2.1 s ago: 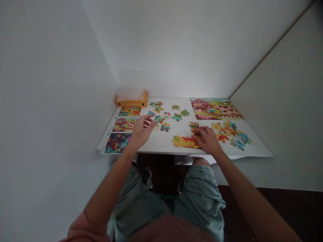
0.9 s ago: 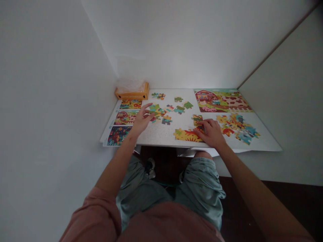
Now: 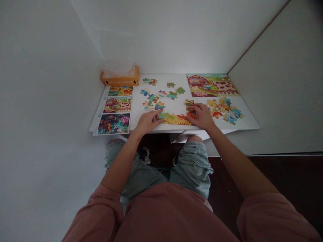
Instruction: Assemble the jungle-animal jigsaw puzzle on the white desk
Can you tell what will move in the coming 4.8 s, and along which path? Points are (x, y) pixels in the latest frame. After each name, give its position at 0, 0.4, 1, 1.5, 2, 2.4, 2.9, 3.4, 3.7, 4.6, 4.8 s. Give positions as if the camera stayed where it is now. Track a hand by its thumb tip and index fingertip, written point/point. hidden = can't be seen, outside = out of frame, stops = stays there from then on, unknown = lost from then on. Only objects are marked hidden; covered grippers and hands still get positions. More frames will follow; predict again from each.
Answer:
blue and orange puzzle piece: (159, 106) (159, 106) (159, 106) (159, 106) (159, 106) (159, 104) (158, 104) (145, 108) (146, 109) (151, 108) (157, 110)
left hand: (163, 120)/(164, 111) (165, 122)/(166, 113) (167, 126)/(170, 121) (166, 128)/(170, 122) (159, 113)/(155, 101) (162, 110)/(157, 102) (161, 109)/(156, 102) (141, 107)/(140, 103) (141, 107)/(140, 104) (149, 112)/(149, 105) (154, 116)/(157, 108)

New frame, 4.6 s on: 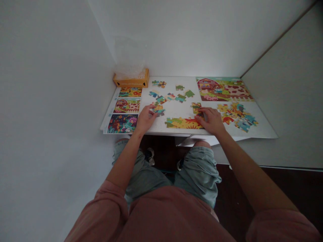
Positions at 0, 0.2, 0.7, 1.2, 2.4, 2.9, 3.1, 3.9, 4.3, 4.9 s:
blue and orange puzzle piece: (159, 110) (165, 112) (164, 112) (168, 110) stops
teal, green and red corner puzzle piece: (161, 100) (161, 100) (161, 100) (161, 100) (161, 100) (161, 100) (160, 100) (156, 113) stops
left hand: (157, 114)/(158, 107) (162, 118)/(166, 110) (163, 118)/(165, 117) (163, 119)/(168, 114) (162, 119)/(165, 110) (162, 105)/(157, 96) (164, 103)/(157, 97) (154, 115)/(153, 108) (153, 116)/(155, 110) (151, 115)/(154, 112)

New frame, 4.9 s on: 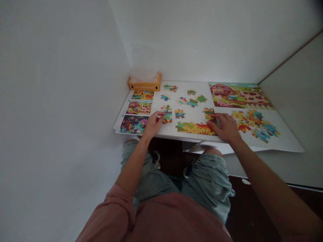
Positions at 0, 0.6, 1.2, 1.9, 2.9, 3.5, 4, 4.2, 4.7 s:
teal, green and red corner puzzle piece: (168, 117) (165, 112) (168, 115) (172, 102) stops
brown and orange patterned puzzle piece: (174, 88) (174, 88) (174, 88) (174, 88) (174, 88) (174, 88) (174, 88) (182, 89) (183, 91)
left hand: (165, 118)/(167, 115) (164, 118)/(164, 110) (170, 121)/(169, 112) (177, 104)/(176, 101) (198, 106)/(200, 101) (195, 105)/(193, 95) (183, 89)/(180, 87) (185, 91)/(182, 87) (202, 106)/(199, 97)
right hand: (214, 124)/(214, 116) (213, 124)/(213, 117) (214, 123)/(214, 116) (216, 122)/(216, 114) (217, 121)/(216, 113) stops

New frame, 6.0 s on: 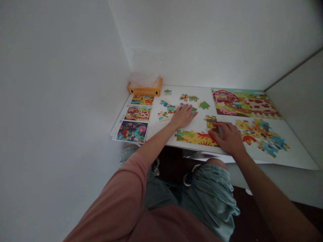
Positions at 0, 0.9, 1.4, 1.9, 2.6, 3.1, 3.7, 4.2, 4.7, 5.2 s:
teal, green and red corner puzzle piece: (171, 109) (171, 109) (171, 109) (171, 109) (171, 109) (171, 109) (171, 109) (171, 109) (171, 109) (169, 121)
left hand: (198, 115)/(197, 108) (165, 116)/(164, 108) (166, 120)/(161, 114) (163, 118)/(162, 112) (161, 116)/(163, 109) unknown

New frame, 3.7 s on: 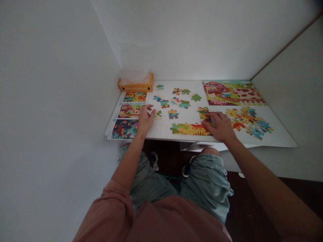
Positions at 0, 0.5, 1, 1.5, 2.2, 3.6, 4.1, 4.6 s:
teal, green and red corner puzzle piece: (165, 104) (165, 104) (165, 104) (164, 116) (167, 129) (167, 130) stops
left hand: (155, 112)/(154, 106) (165, 114)/(165, 107) (166, 108)/(162, 101) (162, 114)/(164, 110) (168, 130)/(168, 122) (170, 135)/(170, 128) stops

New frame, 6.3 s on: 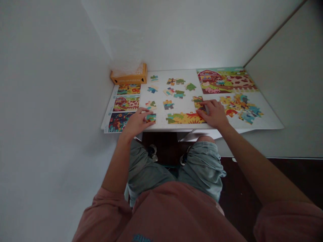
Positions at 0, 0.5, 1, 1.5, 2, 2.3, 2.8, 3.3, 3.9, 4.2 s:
green and teal edge puzzle piece: (154, 79) (154, 79) (154, 79) (154, 79) (154, 79) (154, 79) (154, 79) (154, 77) (152, 83) (154, 108)
left hand: (154, 122)/(154, 112) (154, 137)/(155, 125) (156, 164)/(154, 162) (156, 161)/(154, 162) (151, 161)/(153, 160) (141, 160)/(148, 151) (157, 80)/(156, 70) (160, 78)/(153, 74) (152, 90)/(150, 78) (155, 112)/(155, 104)
right hand: (203, 112)/(202, 104) (203, 111)/(203, 103) (203, 111)/(202, 103) (203, 110)/(202, 103) (204, 110)/(202, 102) (204, 110)/(202, 102) (204, 108)/(203, 100) (207, 105)/(204, 98) (205, 108)/(203, 101) (203, 112)/(202, 104)

